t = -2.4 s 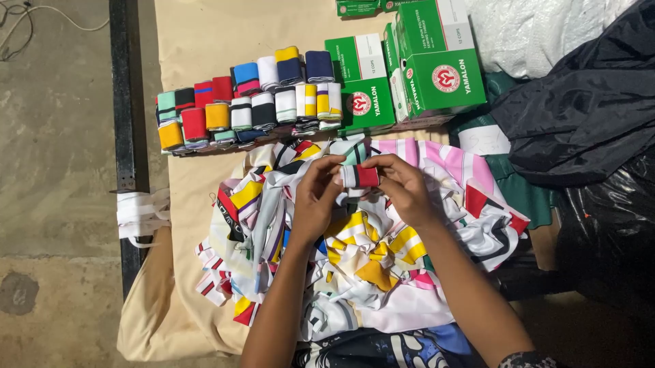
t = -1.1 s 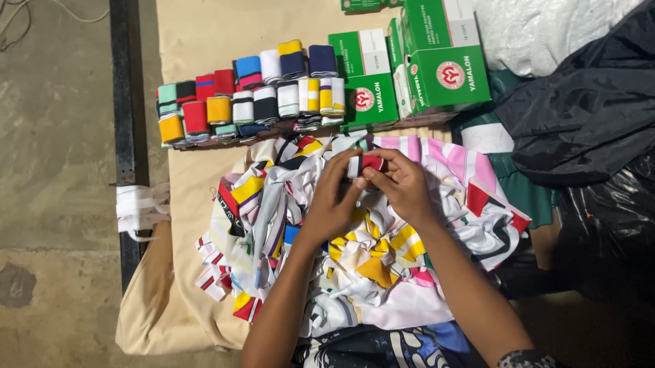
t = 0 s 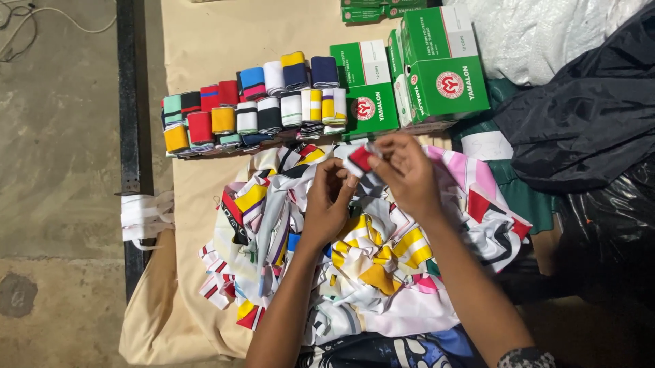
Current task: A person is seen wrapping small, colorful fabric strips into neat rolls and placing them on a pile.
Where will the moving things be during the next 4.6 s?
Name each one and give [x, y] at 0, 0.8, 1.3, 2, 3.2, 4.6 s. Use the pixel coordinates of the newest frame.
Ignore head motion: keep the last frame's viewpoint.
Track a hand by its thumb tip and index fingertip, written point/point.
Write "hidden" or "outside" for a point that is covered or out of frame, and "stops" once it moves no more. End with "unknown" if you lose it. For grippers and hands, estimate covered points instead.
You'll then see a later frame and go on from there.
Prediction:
red and white fabric roll: [359, 160] [312, 69] [319, 67] stops
blue and grey fabric strip: hidden [375, 173] [375, 173] [375, 180] [354, 181] [348, 178]
left hand: [353, 178]/[348, 166] [364, 187]/[366, 180] [367, 187]/[370, 180] [360, 179]/[364, 182] [302, 205]/[311, 211] [325, 197]/[324, 164]
right hand: [372, 161]/[380, 140] [312, 63]/[309, 58] [345, 123]/[338, 120] [381, 188]/[372, 167] [410, 150]/[409, 151] [385, 165]/[388, 179]

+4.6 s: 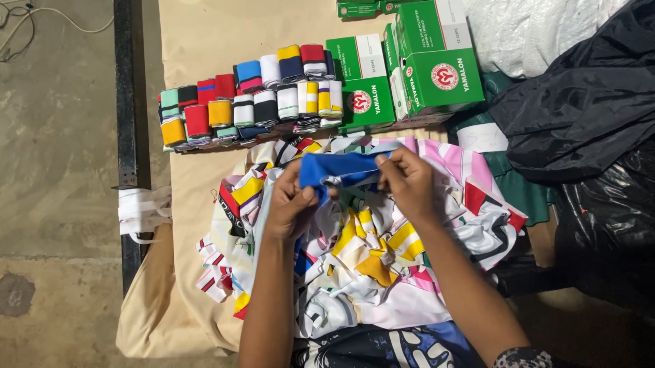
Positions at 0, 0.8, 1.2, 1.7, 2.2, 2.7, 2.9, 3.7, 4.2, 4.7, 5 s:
left hand: [319, 187]/[318, 156] [337, 174]/[309, 133] [342, 175]/[340, 170] [348, 178]/[350, 181] [348, 174]/[352, 175] [349, 173]/[354, 180] [351, 177]/[356, 180] [344, 180]/[347, 168] [350, 181]/[351, 171] stops
right hand: [379, 157]/[383, 171] [353, 187]/[348, 187] [379, 174]/[374, 166] [364, 175]/[362, 169] [361, 174]/[359, 169] [364, 173]/[359, 175] [364, 172]/[358, 175] [371, 175]/[364, 172] [373, 176]/[365, 164] [364, 177]/[363, 159] [366, 178]/[358, 162]

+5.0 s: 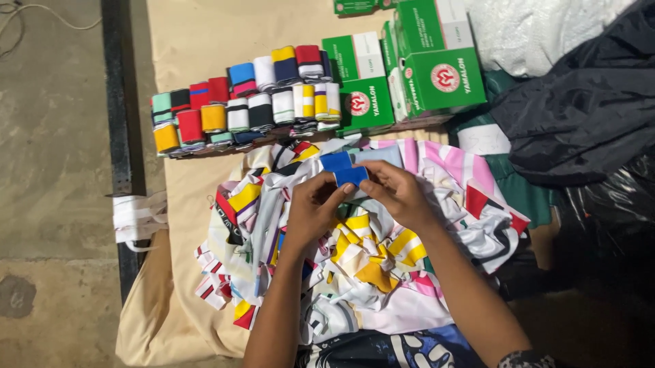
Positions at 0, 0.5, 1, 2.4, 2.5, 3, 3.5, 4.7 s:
blue and grey fabric strip: [347, 172] [351, 172] [348, 171] [349, 171] [349, 171] [353, 183] [357, 182] [357, 174]
left hand: [349, 188]/[349, 179] [352, 190]/[350, 174] [346, 185]/[345, 170] [349, 187]/[343, 168] [350, 187]/[345, 168] [338, 185]/[346, 175] [345, 187]/[346, 174] [346, 179]/[342, 162]
right hand: [364, 183]/[356, 166] [362, 183]/[356, 182] [367, 186]/[362, 175] [365, 181]/[354, 169] [365, 183]/[357, 178] [371, 179]/[362, 177] [371, 188]/[364, 159] [365, 179]/[363, 171]

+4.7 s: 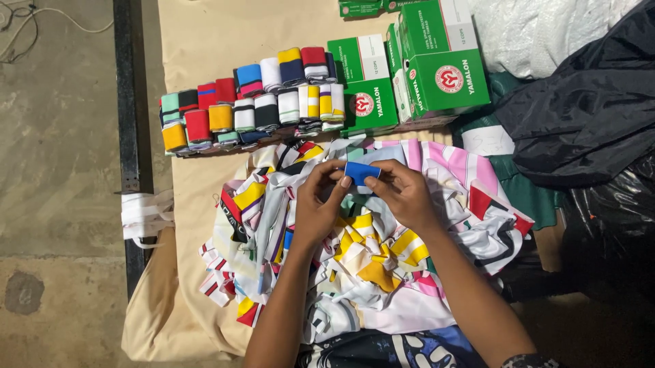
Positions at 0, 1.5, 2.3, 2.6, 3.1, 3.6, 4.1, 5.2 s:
left hand: [349, 179]/[345, 162] [350, 183]/[343, 161] [349, 183]/[350, 169] [349, 183]/[350, 167] [351, 185]/[351, 171] [349, 185]/[350, 171] [346, 182]/[354, 170] [356, 188]/[354, 176]

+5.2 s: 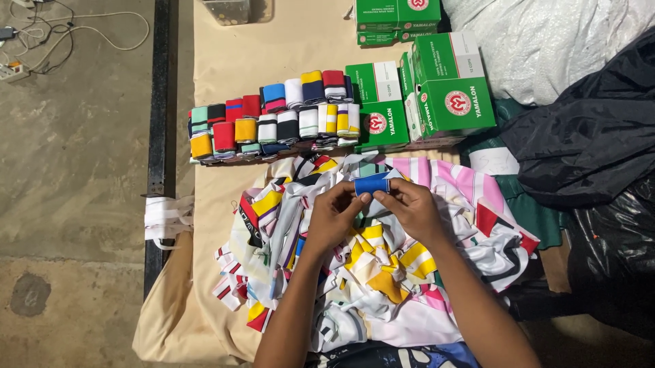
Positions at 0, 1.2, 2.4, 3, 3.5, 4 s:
left hand: [369, 199]/[366, 188] [366, 197]/[365, 177] [369, 196]/[364, 188] [364, 200]/[367, 188] [348, 190]/[361, 186] [371, 199]/[371, 189]
right hand: [381, 196]/[375, 191] [382, 196]/[375, 184] [380, 195]/[377, 177] [383, 196]/[380, 186] [392, 197]/[382, 191] [381, 196]/[381, 182]

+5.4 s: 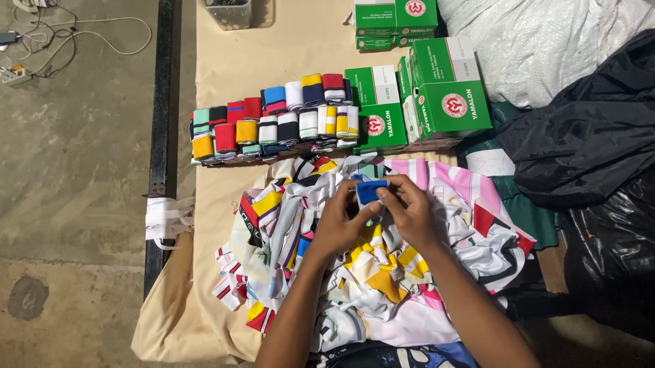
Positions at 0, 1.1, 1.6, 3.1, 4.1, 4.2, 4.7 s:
blue and grey fabric strip: [370, 192] [435, 172] [414, 191] [373, 227] [375, 229] [376, 229] [380, 225]
left hand: [379, 206]/[370, 189] [388, 220]/[378, 224] [418, 277]/[385, 271] [368, 188]/[365, 181] [369, 190]/[369, 183] [369, 190]/[370, 182] [370, 196]/[370, 185]
right hand: [384, 194]/[380, 187] [481, 152]/[488, 137] [431, 169]/[434, 157] [378, 194]/[373, 186] [382, 198]/[378, 174] [380, 198]/[376, 186] [382, 192]/[377, 185]

